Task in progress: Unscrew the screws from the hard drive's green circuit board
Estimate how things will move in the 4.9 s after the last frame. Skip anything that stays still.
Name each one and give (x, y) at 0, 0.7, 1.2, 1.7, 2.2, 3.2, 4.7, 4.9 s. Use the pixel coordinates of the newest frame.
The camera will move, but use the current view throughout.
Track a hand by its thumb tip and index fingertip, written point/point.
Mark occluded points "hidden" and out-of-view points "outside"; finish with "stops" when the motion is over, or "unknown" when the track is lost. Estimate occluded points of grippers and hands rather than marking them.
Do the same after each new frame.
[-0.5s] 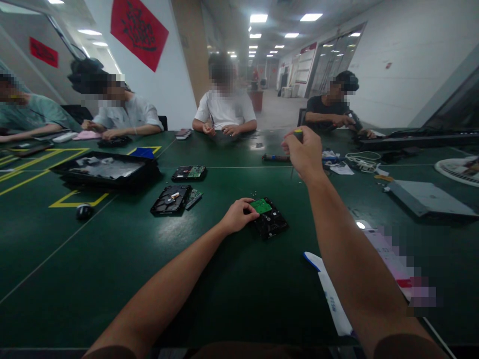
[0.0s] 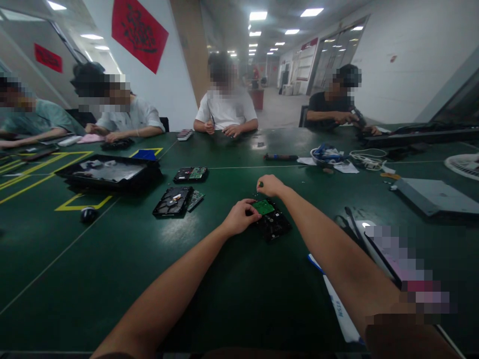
black and yellow screwdriver: (261, 185) (263, 185) (269, 189) (269, 194) (268, 195) (268, 173) (272, 177) (272, 178)
right hand: (259, 191)/(259, 190) (261, 189)/(261, 189) (269, 193)/(266, 192) (265, 200)/(265, 198) (264, 200)/(264, 199) (261, 176)/(262, 170) (264, 180)/(264, 177) (264, 180)/(264, 177)

